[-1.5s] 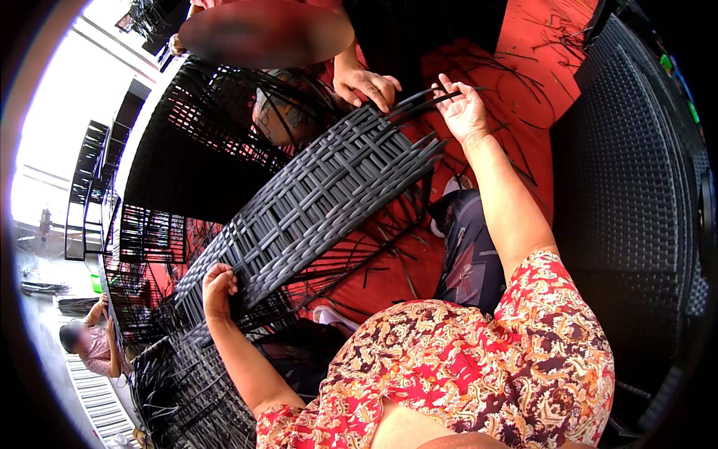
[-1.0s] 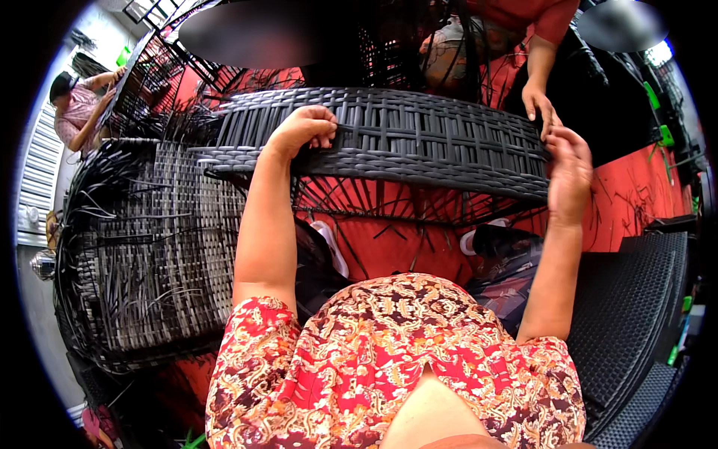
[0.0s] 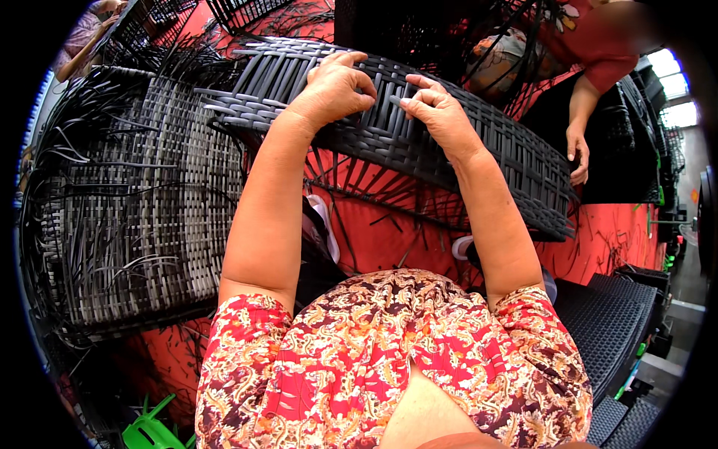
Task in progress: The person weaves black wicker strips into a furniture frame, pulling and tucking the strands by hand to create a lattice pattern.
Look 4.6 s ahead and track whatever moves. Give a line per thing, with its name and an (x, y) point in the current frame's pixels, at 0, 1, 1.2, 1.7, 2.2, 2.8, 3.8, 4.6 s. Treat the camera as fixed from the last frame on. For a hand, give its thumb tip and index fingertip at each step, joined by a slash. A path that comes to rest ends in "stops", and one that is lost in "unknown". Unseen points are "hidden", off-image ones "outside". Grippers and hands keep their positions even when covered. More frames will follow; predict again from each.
black wicker strip: (485, 149) (488, 158) (491, 157) (500, 160) (492, 155) (488, 153) (493, 161) (485, 153)
left hand: (365, 98)/(368, 92) (388, 109)/(375, 103) (391, 111)/(378, 104) (384, 103)/(374, 104) (380, 99)/(380, 98) (362, 109)/(367, 105) (358, 107)/(361, 104) (375, 113)/(375, 108)
right hand: (403, 103)/(407, 116) (414, 104)/(414, 117) (412, 105)/(413, 118) (398, 104)/(401, 109) (397, 111)/(400, 116) (375, 111)/(376, 107) (376, 112)/(378, 110) (397, 122)/(401, 115)

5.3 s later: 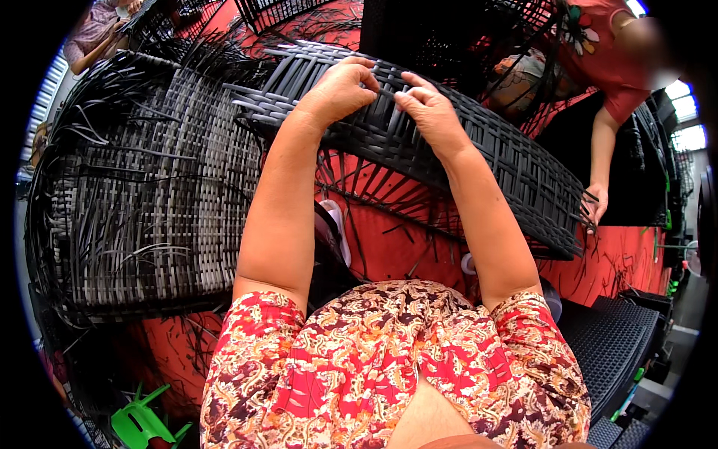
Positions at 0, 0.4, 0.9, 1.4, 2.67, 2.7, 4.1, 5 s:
black wicker strip: (485, 154) (485, 157) (484, 157) (482, 152) (487, 163) (487, 163) (464, 147) (454, 150)
left hand: (372, 98)/(374, 91) (374, 108)/(367, 102) (380, 110)/(368, 103) (379, 112)/(384, 110) (355, 105)/(353, 104) (354, 104)/(352, 104) (344, 94)/(342, 91) (342, 102)/(346, 96)
right hand: (398, 97)/(396, 105) (403, 99)/(404, 110) (404, 100)/(404, 110) (407, 107)/(407, 115) (367, 108)/(369, 107) (367, 108)/(369, 107) (366, 99)/(372, 103) (359, 105)/(361, 104)

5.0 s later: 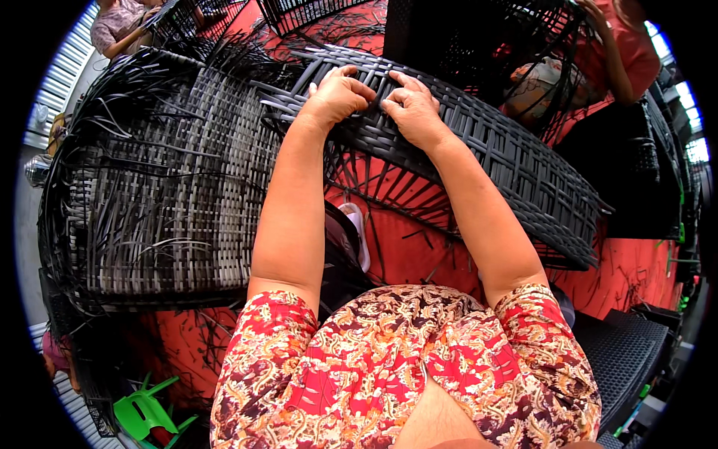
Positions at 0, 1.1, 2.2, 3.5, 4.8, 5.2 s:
black wicker strip: (477, 155) (467, 140) (464, 144) (460, 139) (448, 139) (450, 138)
left hand: (367, 103)/(371, 98) (350, 91)/(354, 88) (346, 99)/(339, 92) (340, 98)/(342, 92) (318, 87)/(313, 79) (323, 83)/(315, 77)
right hand: (383, 106)/(385, 106) (373, 95)/(371, 87) (366, 97)/(371, 102) (354, 102)/(357, 97) (334, 92)/(342, 93) (335, 91)/(341, 91)

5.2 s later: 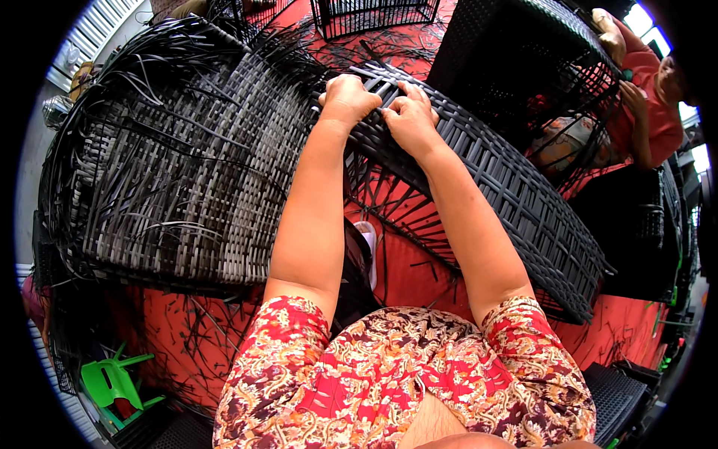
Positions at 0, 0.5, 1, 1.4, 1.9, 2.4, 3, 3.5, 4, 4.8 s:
black wicker strip: (480, 181) (487, 171) (482, 181) (476, 167) (475, 165) (499, 197) (489, 188) (480, 183) (476, 175) (475, 170)
left hand: (370, 101)/(363, 93) (361, 107)/(364, 102) (340, 101)/(338, 99) (342, 100)/(346, 97) (353, 84)/(354, 82) (317, 75)/(317, 65) (301, 68)/(302, 58) (320, 78)/(318, 72) (328, 82)/(327, 71) (315, 88)/(302, 69)
right hand: (382, 113)/(386, 113) (369, 106)/(377, 97) (349, 102)/(353, 94) (381, 108)/(383, 99) (477, 199)/(476, 187) (599, 301)/(602, 296) (605, 276)/(598, 272) (598, 281)/(593, 276) (595, 286)/(592, 284) (589, 292)/(587, 288)

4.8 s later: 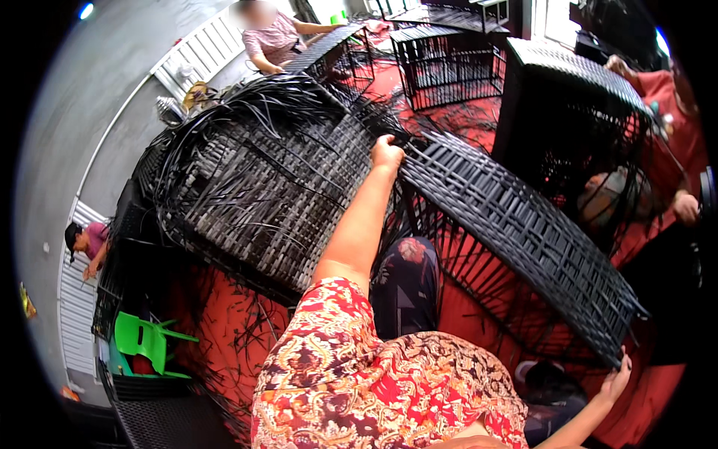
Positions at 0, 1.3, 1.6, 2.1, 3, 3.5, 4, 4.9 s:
left hand: (397, 154)/(388, 138) (401, 155)/(402, 152) (410, 153)/(410, 151) (446, 152)/(453, 130) (502, 191)/(513, 173) (465, 170)/(475, 150) (432, 159)/(443, 138) (423, 153)/(433, 134)
right hand: (626, 357)/(624, 352) (631, 328)/(633, 324) (634, 331)/(635, 327) (640, 317)/(648, 305) (566, 242)/(577, 224) (599, 281)/(611, 260) (614, 305)/(629, 278) (611, 303)/(621, 283)

